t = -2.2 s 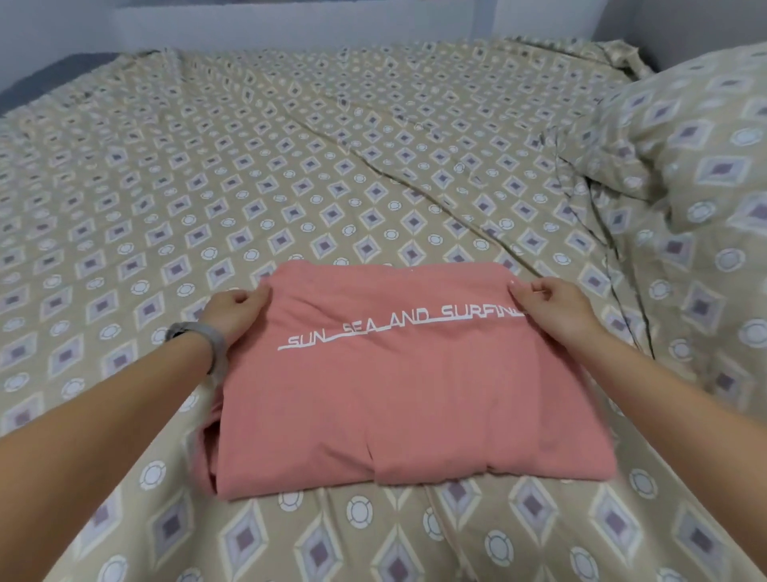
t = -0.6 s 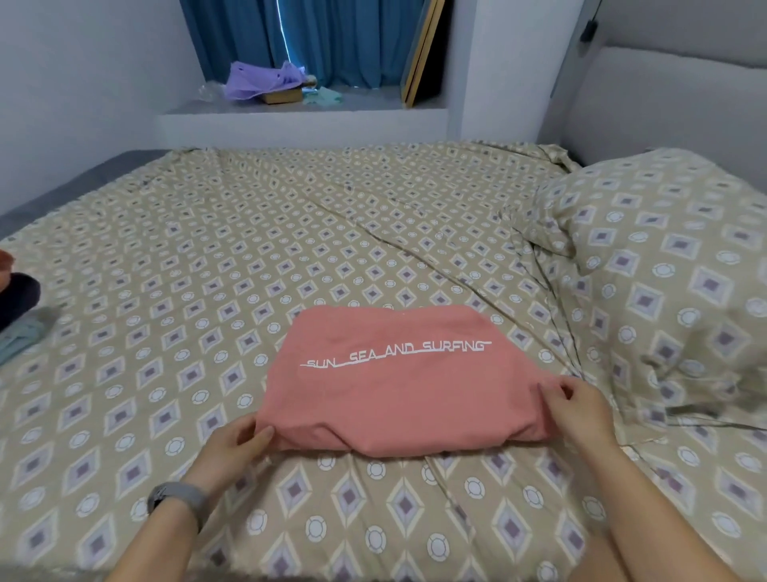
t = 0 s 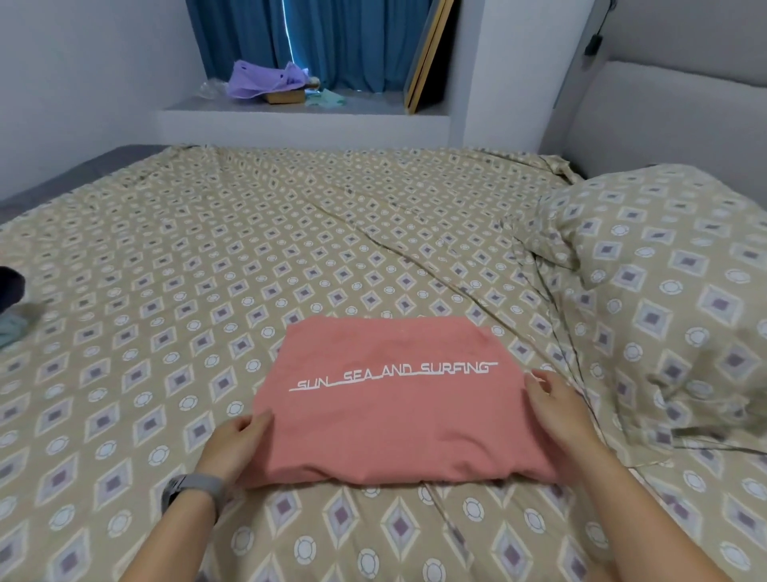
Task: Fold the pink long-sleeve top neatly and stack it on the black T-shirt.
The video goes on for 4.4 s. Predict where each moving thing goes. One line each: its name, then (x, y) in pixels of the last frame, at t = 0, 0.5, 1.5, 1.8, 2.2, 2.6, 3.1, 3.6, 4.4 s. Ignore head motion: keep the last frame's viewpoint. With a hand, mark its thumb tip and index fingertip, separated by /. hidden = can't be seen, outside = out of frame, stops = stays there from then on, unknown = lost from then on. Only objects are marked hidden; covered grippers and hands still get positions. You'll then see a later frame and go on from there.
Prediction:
pink long-sleeve top: (399, 402) (400, 408) (400, 404) (399, 398) (398, 400) (403, 395) (406, 398) (408, 417) (412, 415)
left hand: (272, 406)/(272, 426) (277, 346)/(283, 359) (316, 329)/(310, 345) (302, 322)/(303, 309) (306, 326)/(296, 329) (311, 359)/(274, 378) (282, 389)/(292, 411) (311, 451)/(293, 460) (268, 485)/(276, 485)
right hand: (529, 376)/(530, 372) (476, 351)/(473, 372) (480, 316)/(487, 330) (490, 304)/(492, 303) (482, 315)/(495, 321) (479, 344)/(508, 356) (505, 392)/(519, 398) (544, 466)/(558, 449) (563, 452)/(550, 441)

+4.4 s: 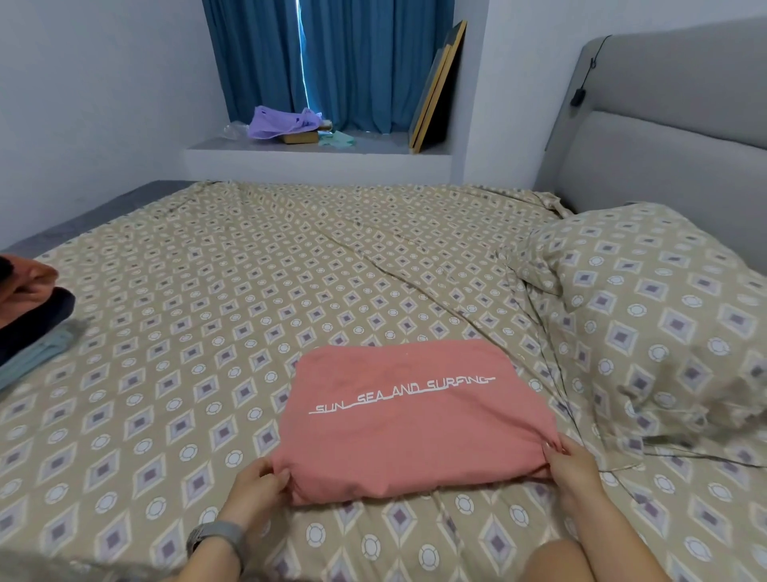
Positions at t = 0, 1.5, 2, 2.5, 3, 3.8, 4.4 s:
pink long-sleeve top: (411, 420) (368, 424) (342, 415) (344, 428) (345, 433) (336, 422) (339, 423)
left hand: (285, 478)/(292, 477) (309, 434)/(290, 417) (308, 402)/(314, 423) (325, 425)/(294, 443) (275, 417)/(268, 447) (266, 334)/(261, 343) (293, 347)/(311, 355)
right hand: (546, 456)/(535, 448) (422, 379)/(426, 373) (273, 482)/(284, 467) (362, 386)/(373, 352) (375, 392)/(388, 373) (371, 410)/(392, 349) (373, 324)/(380, 341)

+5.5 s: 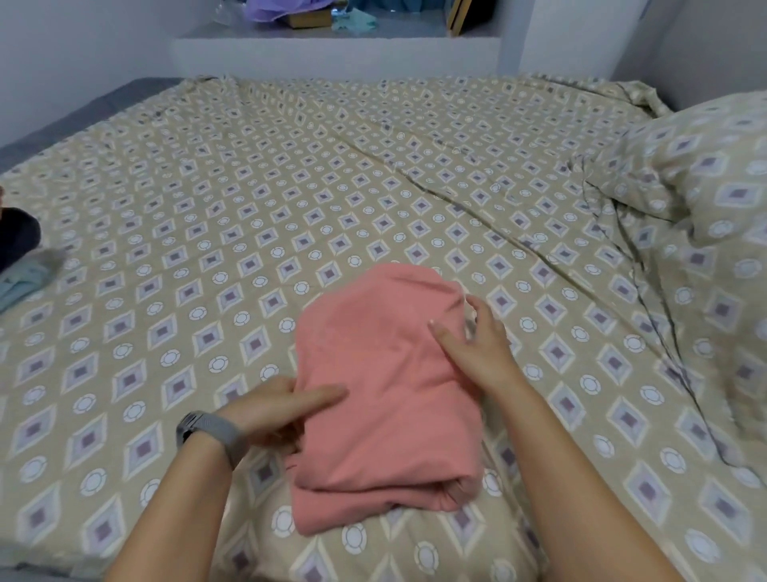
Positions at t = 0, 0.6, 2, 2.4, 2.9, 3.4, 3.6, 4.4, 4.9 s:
pink long-sleeve top: (386, 394) (381, 401) (390, 410) (383, 419) (389, 414) (397, 421) (403, 428) (405, 414) (392, 411)
left hand: (355, 389)/(328, 414) (357, 524)/(316, 510) (315, 410)/(317, 413) (295, 414)/(278, 391) (362, 404)/(310, 369) (380, 336)/(368, 294) (388, 397)/(413, 393) (408, 335)/(404, 306) (322, 298)/(322, 328)
right hand: (429, 327)/(464, 296) (432, 547)/(441, 443) (394, 529)/(383, 454) (443, 415)/(437, 390) (395, 348)/(411, 307) (414, 341)/(443, 261) (434, 338)/(419, 329) (446, 294)/(457, 315) (407, 299)/(427, 308)

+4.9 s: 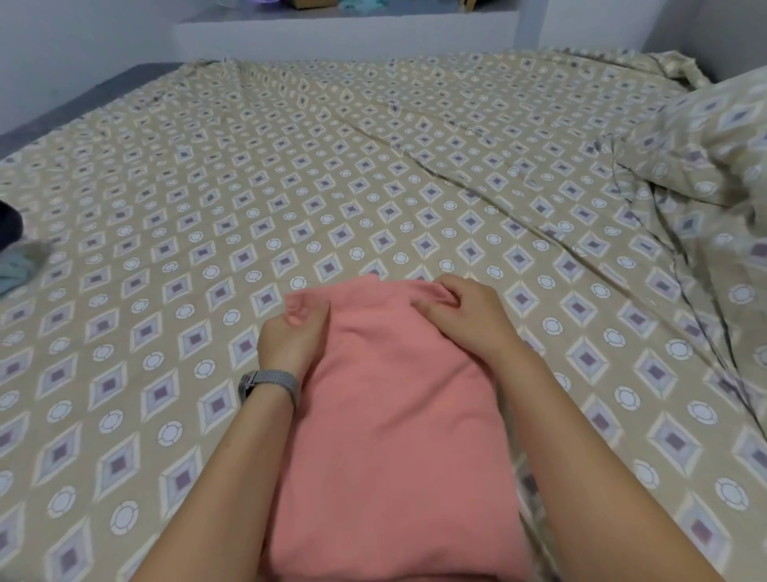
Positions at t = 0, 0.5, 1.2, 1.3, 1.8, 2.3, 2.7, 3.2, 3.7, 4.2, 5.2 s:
pink long-sleeve top: (395, 426) (394, 431) (391, 428) (394, 431) (395, 425) (396, 428) (395, 467) (404, 445) (177, 433) hidden outside
left hand: (318, 296)/(317, 330) (325, 293)/(319, 303) (347, 318)/(317, 343) (346, 336)/(324, 349) (361, 381)/(333, 393) (365, 470)/(337, 456) (322, 523)/(319, 506) (353, 410)/(349, 389) (64, 402)/(95, 381) unknown
right hand: (414, 298)/(436, 307) (415, 316)/(427, 300) (388, 289)/(400, 246) (370, 341)/(376, 293) (433, 319)/(447, 344) (429, 481)/(455, 444) outside/(457, 497) (453, 373)/(451, 365) (265, 298)/(286, 300) outside outside

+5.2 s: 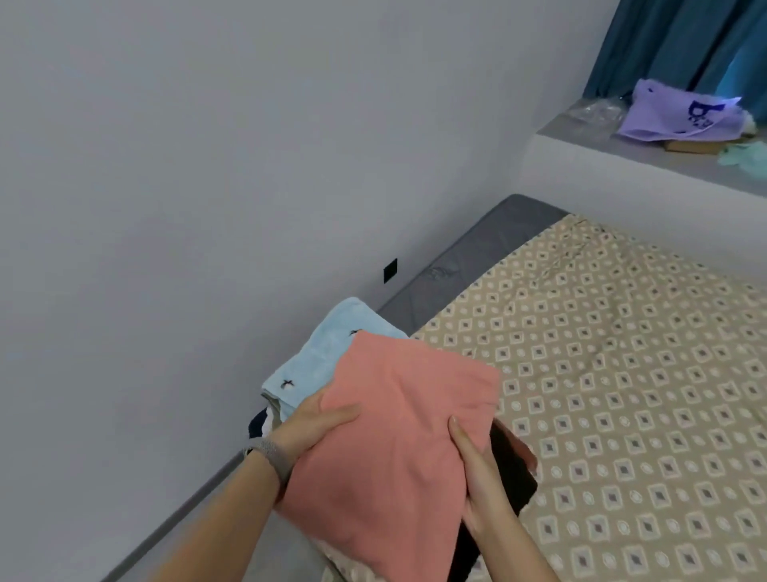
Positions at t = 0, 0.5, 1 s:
pink long-sleeve top: (395, 446) (323, 358) (334, 373)
left hand: (365, 408)/(360, 389) (310, 323)/(318, 320) (320, 349)/(321, 340)
right hand: (445, 422)/(449, 405) (366, 352)/(370, 354) (370, 363)/(378, 368)

